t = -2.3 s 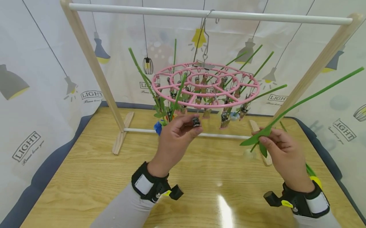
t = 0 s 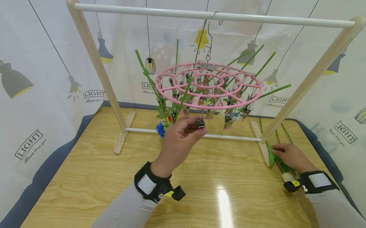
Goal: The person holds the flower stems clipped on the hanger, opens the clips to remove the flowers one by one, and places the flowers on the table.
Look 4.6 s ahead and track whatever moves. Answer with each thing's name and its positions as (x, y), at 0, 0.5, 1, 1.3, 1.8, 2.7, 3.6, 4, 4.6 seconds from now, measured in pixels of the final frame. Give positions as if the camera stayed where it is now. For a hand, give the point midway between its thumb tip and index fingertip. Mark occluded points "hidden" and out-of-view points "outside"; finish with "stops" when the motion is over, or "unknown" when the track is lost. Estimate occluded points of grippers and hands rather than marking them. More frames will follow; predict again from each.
pale pink tulip: (178, 111) (178, 111) (178, 111) (178, 111) (178, 111) (203, 127) stops
left hand: (204, 125) (204, 125) (209, 131) (204, 140) (188, 125) (192, 121) (198, 119) (199, 123) (199, 124)
right hand: (267, 147) (267, 147) (262, 144) (235, 144) (196, 138) (192, 137) (192, 142) stops

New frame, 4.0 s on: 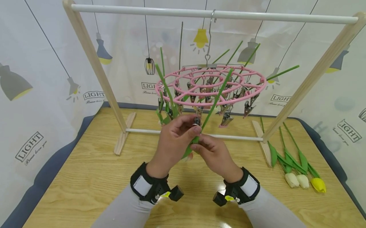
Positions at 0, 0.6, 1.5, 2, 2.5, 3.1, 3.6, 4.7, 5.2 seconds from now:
pale pink tulip: (203, 127) (204, 126) (203, 126) (203, 129) (208, 127) (215, 130) hidden (281, 123) (272, 135)
right hand: (191, 142) (191, 143) (191, 144) (193, 143) (196, 142) (203, 144) unknown

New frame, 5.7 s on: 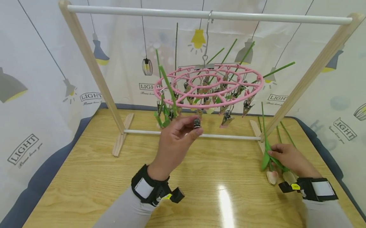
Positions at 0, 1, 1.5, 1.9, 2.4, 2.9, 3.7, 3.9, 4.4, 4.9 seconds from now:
pale pink tulip: (266, 146) (262, 153) (263, 155) (266, 159) stops
blue rose: (174, 110) (174, 110) (174, 110) (174, 110) (174, 110) (191, 130) (194, 128) stops
left hand: (199, 125) (199, 125) (202, 127) (192, 128) (175, 117) (181, 119) (188, 121) (192, 121) stops
right hand: (264, 149) (260, 155) (262, 154) (248, 148) (198, 140) (185, 134) (187, 136) stops

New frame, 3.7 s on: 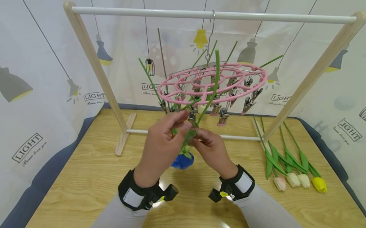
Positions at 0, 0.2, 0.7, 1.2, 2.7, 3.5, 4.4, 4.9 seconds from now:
blue rose: (196, 125) (197, 125) (199, 125) (199, 126) (200, 129) (214, 132) (263, 128) (270, 130)
right hand: (190, 136) (191, 137) (190, 139) (190, 138) (193, 143) (203, 147) (246, 139) (256, 140)

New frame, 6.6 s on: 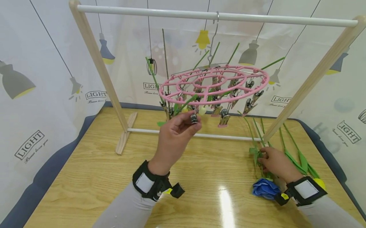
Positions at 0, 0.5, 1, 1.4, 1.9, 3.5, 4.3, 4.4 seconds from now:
cream tulip: (180, 110) (180, 110) (180, 110) (180, 110) (200, 129) (206, 130) stops
left hand: (199, 120) (204, 124) (206, 138) (186, 121) (190, 119) (202, 125) stops
right hand: (255, 152) (257, 148) (230, 140) (197, 139) (190, 138) (192, 142) (192, 142) unknown

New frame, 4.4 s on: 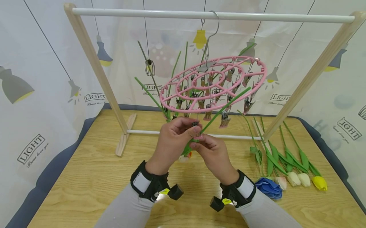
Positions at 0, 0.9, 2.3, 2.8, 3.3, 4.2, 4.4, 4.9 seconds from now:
cream tulip: (204, 130) (207, 135) hidden (250, 131) (242, 142) (237, 154) stops

